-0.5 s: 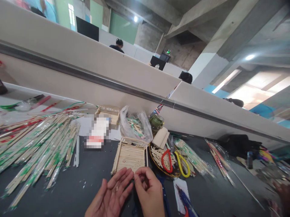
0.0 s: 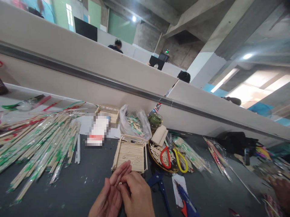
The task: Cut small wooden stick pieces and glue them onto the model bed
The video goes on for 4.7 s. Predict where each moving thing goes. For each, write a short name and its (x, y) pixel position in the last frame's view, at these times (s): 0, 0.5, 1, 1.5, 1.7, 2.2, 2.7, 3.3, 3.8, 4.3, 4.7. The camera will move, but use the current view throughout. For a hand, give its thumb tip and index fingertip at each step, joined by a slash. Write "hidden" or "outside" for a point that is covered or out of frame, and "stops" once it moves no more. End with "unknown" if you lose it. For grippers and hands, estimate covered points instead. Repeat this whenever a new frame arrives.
wooden stick model bed: (131, 155) (131, 155) (131, 155) (131, 155) (131, 155) (131, 155) (129, 156) (128, 154) (124, 154) stops
small cut wooden piece: (118, 181) (119, 180) (120, 179) (125, 191) (124, 189) hidden hidden hidden hidden hidden hidden
small cut wooden piece: hidden hidden hidden (128, 191) (126, 189) (138, 168) hidden hidden hidden hidden hidden
left hand: (109, 175)/(125, 165) (123, 178)/(123, 188) (120, 177)/(120, 187) (124, 186)/(124, 202) (125, 187)/(124, 201) (124, 179)/(120, 193) (116, 170)/(116, 164) (113, 170)/(115, 165) (110, 168)/(111, 163) (110, 180)/(114, 172) (110, 180)/(116, 174)
right hand: (124, 186)/(119, 185) (124, 183)/(120, 184) (122, 183)/(118, 180) (131, 195)/(127, 193) (129, 193)/(124, 192) (140, 169)/(137, 168) (134, 157)/(133, 159) (143, 154)/(139, 145) (139, 154)/(136, 148) (173, 146)/(153, 137) (172, 151)/(167, 141)

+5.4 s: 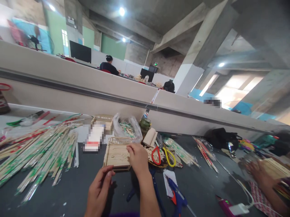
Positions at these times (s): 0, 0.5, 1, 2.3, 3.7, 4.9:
blue hot glue gun: (176, 193) (176, 193) (176, 193) (178, 196) (185, 195) (173, 188)
left hand: (111, 173)/(113, 168) (119, 175)/(119, 171) (120, 177)/(121, 173) (123, 180)/(121, 178) (134, 206)/(136, 214) (130, 187)/(128, 192)
right hand: (129, 147)/(126, 149) (123, 152)/(121, 153) (121, 172)/(121, 164) (179, 214)/(180, 209) (187, 202)/(192, 204) (178, 192)/(170, 186)

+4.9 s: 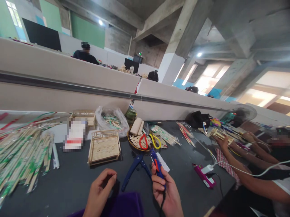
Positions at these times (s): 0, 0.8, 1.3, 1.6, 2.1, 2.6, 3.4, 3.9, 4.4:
blue hot glue gun: (157, 166) (135, 166) (129, 175) (129, 175) (129, 174) (128, 175) (125, 172) (124, 170) (128, 164)
blue-handled cutters: (138, 162) (138, 162) (138, 162) (138, 162) (138, 162) (138, 162) (136, 157) (133, 158) (127, 149)
left hand: (117, 175)/(116, 179) (121, 173)/(127, 183) (127, 183)/(128, 188) (128, 182)/(125, 191) (127, 181)/(127, 187) (125, 181)/(125, 187) (121, 177)/(119, 187) (119, 176)/(118, 187) unknown
right hand: (161, 169)/(154, 165) (141, 177)/(140, 162) (135, 186)/(138, 168) (168, 168)/(168, 159) (154, 174)/(151, 170) (134, 190)/(134, 170) (143, 161)/(138, 158) (135, 172)/(137, 153) (130, 160)/(132, 148)

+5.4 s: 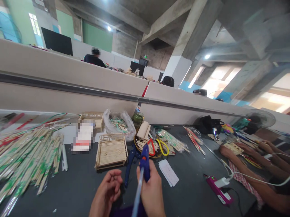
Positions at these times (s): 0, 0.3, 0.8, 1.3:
blue hot glue gun: (145, 162) (141, 150) (138, 155) (138, 157)
left hand: (120, 179)/(121, 176) (117, 175)/(116, 174) (108, 169)/(111, 172) (109, 172)/(105, 173)
right hand: (140, 168)/(140, 162) (136, 154)/(130, 156) (130, 156)/(131, 156) (130, 158)/(129, 160)

